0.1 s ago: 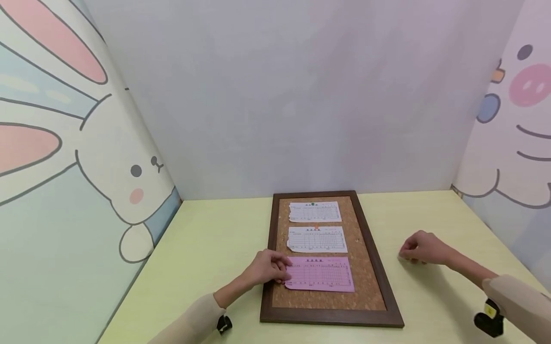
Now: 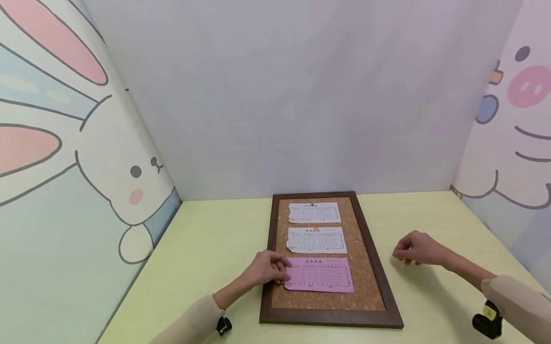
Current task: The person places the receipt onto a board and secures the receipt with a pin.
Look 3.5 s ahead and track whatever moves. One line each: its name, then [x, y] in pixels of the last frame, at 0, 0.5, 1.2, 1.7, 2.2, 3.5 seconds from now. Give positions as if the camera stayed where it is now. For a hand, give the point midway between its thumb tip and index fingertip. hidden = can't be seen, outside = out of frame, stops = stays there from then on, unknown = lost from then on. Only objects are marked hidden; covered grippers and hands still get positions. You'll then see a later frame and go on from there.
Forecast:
small push pin: [394, 256] [357, 274] [351, 273] [348, 273] [335, 261] [319, 260]
right hand: [400, 261] [361, 278] [353, 278] [351, 281] [336, 265] [321, 265]

